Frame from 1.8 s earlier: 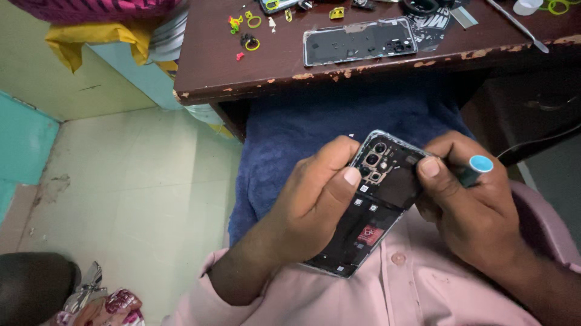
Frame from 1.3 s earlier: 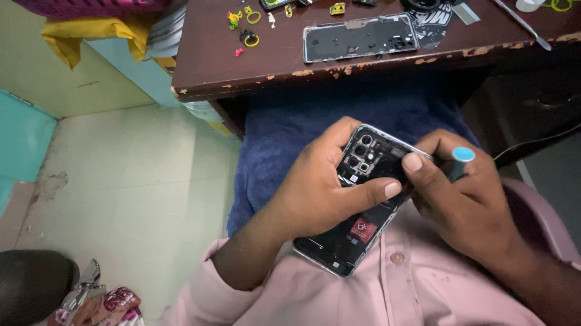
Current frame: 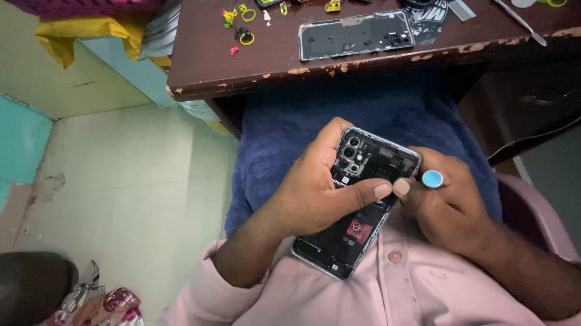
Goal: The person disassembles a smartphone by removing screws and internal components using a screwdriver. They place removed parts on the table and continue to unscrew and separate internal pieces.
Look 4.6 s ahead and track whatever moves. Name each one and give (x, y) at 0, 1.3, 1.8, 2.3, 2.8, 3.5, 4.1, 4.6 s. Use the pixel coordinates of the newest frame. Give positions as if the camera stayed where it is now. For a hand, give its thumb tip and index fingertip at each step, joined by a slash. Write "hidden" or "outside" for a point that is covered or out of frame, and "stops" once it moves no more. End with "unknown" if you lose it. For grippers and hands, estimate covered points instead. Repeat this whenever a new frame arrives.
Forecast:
opened smartphone: (356, 203) (385, 187) (379, 184) (388, 185) (380, 185) (379, 187) (373, 190) (375, 189)
teal precision screwdriver: (430, 180) (453, 192) (440, 186) (440, 191) (415, 197) (414, 175) (409, 181) (414, 183)
left hand: (385, 188)/(367, 153) (375, 169)/(368, 143) (371, 176)/(361, 163) (389, 188)/(377, 176) (379, 187)/(374, 177) (379, 194)/(375, 175) (373, 200)/(368, 186) (375, 195)/(369, 184)
right hand: (400, 183)/(387, 177) (409, 191)/(400, 172) (394, 205)/(391, 185) (403, 197)/(414, 193) (393, 204)/(406, 197) (396, 202)/(399, 201) (387, 204)/(400, 203) (391, 205)/(410, 205)

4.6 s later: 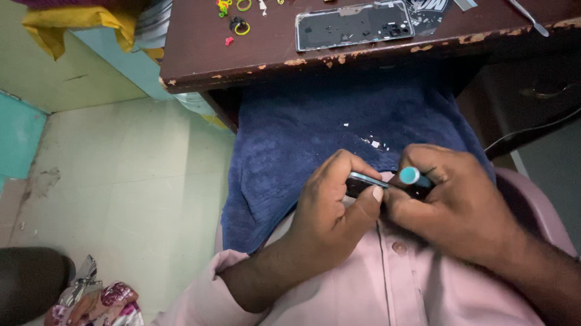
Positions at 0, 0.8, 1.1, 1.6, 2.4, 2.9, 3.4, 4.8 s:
opened smartphone: (377, 185) (373, 187) (372, 190) (375, 189) (389, 226) (393, 239) (396, 241) (406, 248)
teal precision screwdriver: (417, 178) (398, 204) (400, 204) (551, 131) (483, 215) (487, 207) (488, 207) (503, 153)
black motherboard cover: hidden hidden hidden (332, 152) (353, 176) (357, 184) (358, 187) (378, 192)
left hand: (377, 191)/(371, 180) (367, 191)/(365, 184) (368, 192)/(366, 184) (337, 118)/(349, 120) (384, 218)/(371, 161) (384, 231)/(379, 166) (387, 233)/(373, 153) (407, 223)/(393, 156)
right hand: (393, 200)/(412, 201) (382, 209)/(392, 190) (385, 209)/(393, 196) (516, 91)/(503, 90) (449, 197)/(474, 203) (444, 209)/(457, 213) (448, 208)/(464, 215) (470, 168)/(464, 154)

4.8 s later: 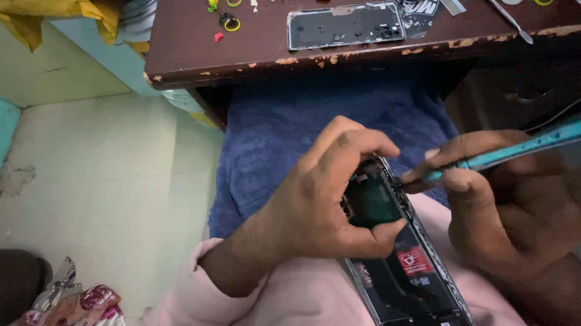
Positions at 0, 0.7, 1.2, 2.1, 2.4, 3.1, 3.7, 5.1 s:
opened smartphone: (398, 252) (404, 252) (397, 253) (395, 244) (356, 245) (355, 244) (344, 241) (337, 237)
teal precision screwdriver: (495, 157) (506, 139) (428, 210) (436, 151) (495, 107) (480, 190) (449, 199) (439, 188)
black motherboard cover: (370, 195) (372, 194) (374, 197) (401, 161) (408, 153) stops
left hand: (398, 226)/(386, 158) (389, 220)/(386, 168) (332, 157)/(376, 129) (327, 157)/(417, 156) (337, 158)/(380, 181) (334, 153)/(376, 181) (330, 147)/(369, 181) (329, 146)/(366, 182)
right hand: (462, 171)/(455, 157) (464, 172)/(446, 159) (413, 229)/(383, 185) (430, 164)/(440, 162) (504, 101)/(487, 117) (477, 195)/(491, 156) (488, 208)/(471, 175) (479, 188)/(454, 155)

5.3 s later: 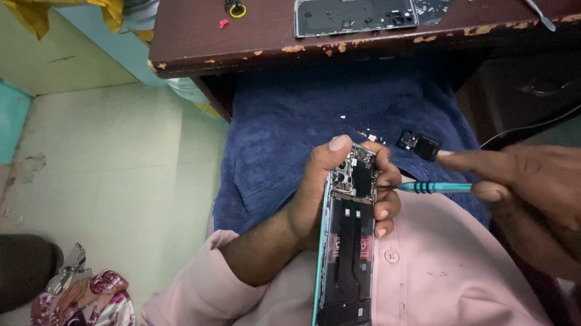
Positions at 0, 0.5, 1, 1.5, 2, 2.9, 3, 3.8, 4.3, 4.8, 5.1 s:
opened smartphone: (346, 231) (344, 231) (332, 227) (326, 235) (352, 251) (358, 260) (358, 260) (317, 222) (357, 235) (344, 193) (347, 202)
teal precision screwdriver: (449, 187) (445, 185) (422, 185) (386, 191) (452, 221) (451, 219) (451, 219) (430, 126) (429, 134) (464, 98) (427, 209)
black motherboard cover: (418, 145) (418, 145) (418, 145) (418, 145) (418, 145) (418, 145) (418, 145) (418, 145) (430, 144) (420, 109) (360, 140)
left hand: (343, 135)/(376, 177) (339, 134)/(374, 174) (330, 124)/(364, 172) (358, 149)/(363, 165) (397, 220)/(373, 183) (406, 220)/(383, 195) (408, 219)/(382, 195) (268, 140)/(336, 122) (328, 177)/(398, 150) (294, 132)/(338, 97) (285, 143)/(342, 98)
right hand: (482, 185)/(452, 154) (480, 186)/(450, 152) (457, 208)/(449, 185) (405, 220)/(396, 190) (422, 221)/(415, 197) (426, 230)/(425, 217) (420, 229)/(419, 212) (425, 141)/(423, 110) (420, 159)/(423, 138) (432, 103)/(431, 96) (391, 156)/(393, 149)

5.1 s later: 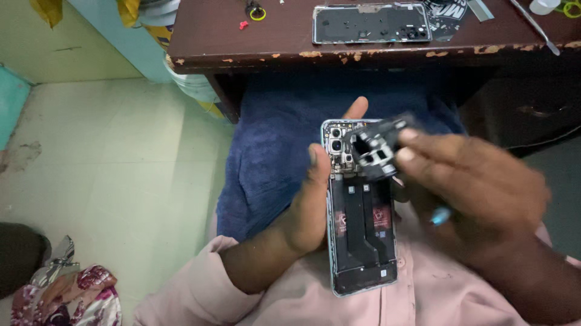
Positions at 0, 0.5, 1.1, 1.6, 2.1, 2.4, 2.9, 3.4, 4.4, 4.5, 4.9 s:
opened smartphone: (360, 206) (360, 207) (359, 208) (354, 208) (356, 209) (361, 206) (371, 209) (368, 233) (391, 228) (392, 228) (380, 228)
teal precision screwdriver: (439, 216) (408, 217) (395, 211) (394, 216) (425, 120) (448, 115) (465, 122) (451, 150) (468, 148) (473, 149) (456, 157)
black motherboard cover: hidden (360, 150) (365, 154) (355, 162) (348, 167) (352, 162) (356, 163) (358, 177) (374, 171) (376, 171) (363, 169)
left hand: (307, 144)/(359, 106) (305, 148)/(362, 106) (304, 146)/(358, 108) (313, 135)/(359, 116) (310, 138)/(357, 139) (315, 141)/(340, 164) (325, 142)/(354, 142) (334, 147)/(363, 161) (357, 198)/(376, 147) (357, 200)/(376, 147) (377, 197)/(371, 151)
right hand: (406, 165)/(409, 157) (373, 185)/(383, 156) (362, 182)/(367, 155) (361, 193)/(354, 159) (386, 131)/(380, 130) (398, 122)/(397, 128) (409, 130)/(403, 134) (399, 158)/(384, 154) (413, 148)/(405, 148) (416, 148)/(406, 147) (406, 165)/(394, 147)

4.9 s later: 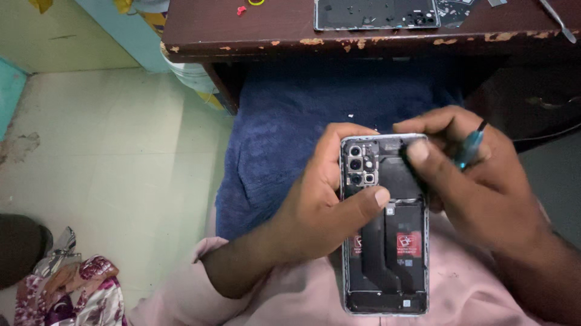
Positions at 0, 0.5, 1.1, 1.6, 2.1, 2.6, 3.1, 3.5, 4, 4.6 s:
opened smartphone: (385, 224) (381, 222) (382, 226) (374, 226) (373, 226) (376, 234) (375, 237) (372, 238) stops
teal precision screwdriver: (469, 149) (454, 165) (472, 154) (473, 156) (459, 155) (459, 155) (458, 152) (440, 151) (429, 152) (425, 152)
black motherboard cover: (383, 169) (382, 167) (383, 169) (381, 169) (381, 169) (385, 177) (383, 180) stops
left hand: (383, 192)/(377, 142) (382, 190)/(376, 145) (376, 192)/(377, 149) (369, 185)/(375, 144) (348, 188)/(376, 136) (360, 201)/(385, 144) (367, 198)/(385, 146) (367, 193)/(383, 154) stops
right hand: (415, 157)/(402, 138) (419, 171)/(401, 141) (430, 151)/(405, 167) (434, 168)/(413, 166) (423, 168)/(399, 158) (425, 166)/(404, 164) (425, 151)/(417, 174) (408, 161)/(402, 173) (408, 161)/(402, 173) (404, 165)/(405, 173)

